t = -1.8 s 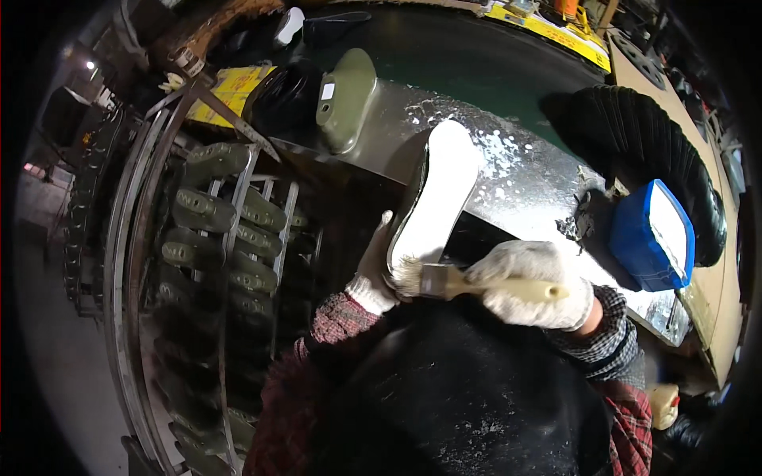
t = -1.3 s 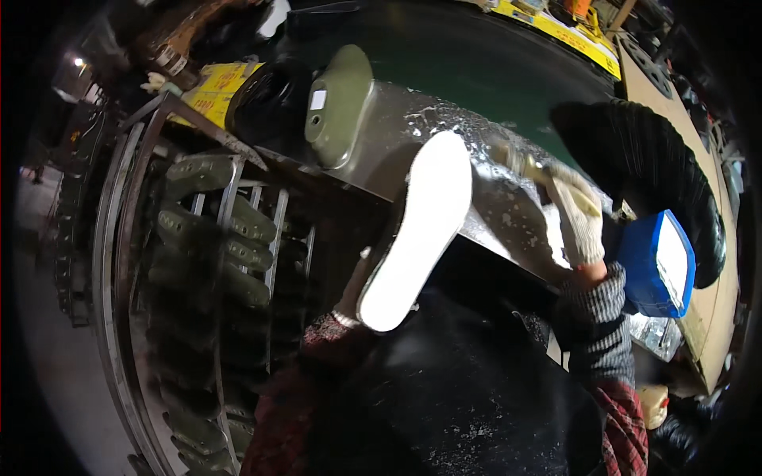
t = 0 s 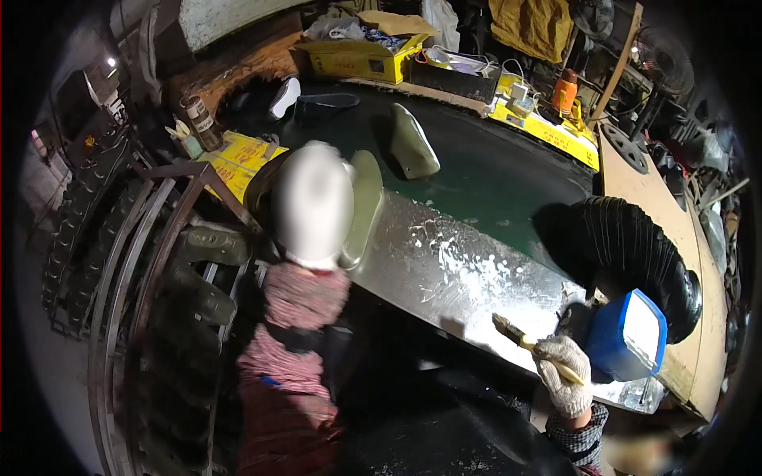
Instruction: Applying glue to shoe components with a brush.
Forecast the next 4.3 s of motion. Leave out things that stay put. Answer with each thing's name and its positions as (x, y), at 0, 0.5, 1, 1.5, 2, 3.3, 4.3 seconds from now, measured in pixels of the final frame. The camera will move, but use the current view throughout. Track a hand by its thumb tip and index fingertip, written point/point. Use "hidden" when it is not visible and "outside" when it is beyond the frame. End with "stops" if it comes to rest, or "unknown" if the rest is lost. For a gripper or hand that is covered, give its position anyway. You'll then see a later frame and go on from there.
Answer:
wooden-handled glue brush: (536, 347) (576, 349) (664, 365) (561, 294) (499, 282) (534, 364) (667, 353)
green shoe last with white insole: (363, 208) (363, 208) (363, 208) (363, 208) (363, 208) (363, 208) (391, 289)
black shoe upper: hidden (228, 170) (395, 247) (417, 299) (439, 288) (431, 169) (396, 119)
left hand: (342, 170)/(327, 150) (218, 198)/(204, 184) (407, 292)/(410, 273) (447, 317)/(445, 304) (440, 303)/(441, 300) (458, 223)/(463, 205) (318, 307)/(361, 305)
right hand: (535, 364)/(537, 353) (580, 363)/(583, 349) (665, 365)/(669, 362) (566, 324)/(571, 300) (493, 320)/(490, 302) (535, 379)/(539, 362) (675, 349)/(669, 348)

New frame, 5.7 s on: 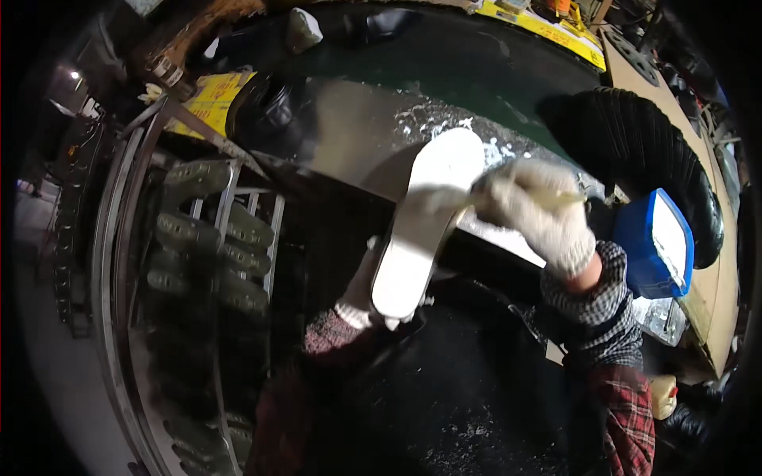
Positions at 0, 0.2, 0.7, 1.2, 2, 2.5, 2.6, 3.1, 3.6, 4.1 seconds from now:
wooden-handled glue brush: (494, 199) (461, 302) (553, 169) (528, 145) (535, 247) (703, 270) (690, 269) (653, 266) (608, 229) (539, 288)
green shoe last with white insole: (425, 223) (422, 220) (430, 227) (429, 227) (418, 12) stops
black shoe upper: (272, 109) (272, 109) (272, 109) (272, 109) (275, 107) (178, 78) (245, 59) (447, 190) (421, 183) (468, 148)
left hand: (359, 238)/(413, 251) (365, 229)/(422, 237) (368, 239)/(412, 246) (355, 247)/(402, 249) (261, 93)/(239, 84) (248, 74)/(255, 75) (322, 78)/(334, 86) (458, 182)/(463, 202) (432, 196)/(432, 223) (448, 164)/(438, 198)
right hand: (492, 199)/(478, 199) (487, 323)/(473, 293) (562, 178)/(555, 167) (527, 159)/(520, 136) (533, 265)/(535, 246) (697, 266)/(702, 262) (696, 263)/(695, 267) (658, 285)/(657, 273) (598, 217)/(590, 205) (545, 317)/(534, 291)

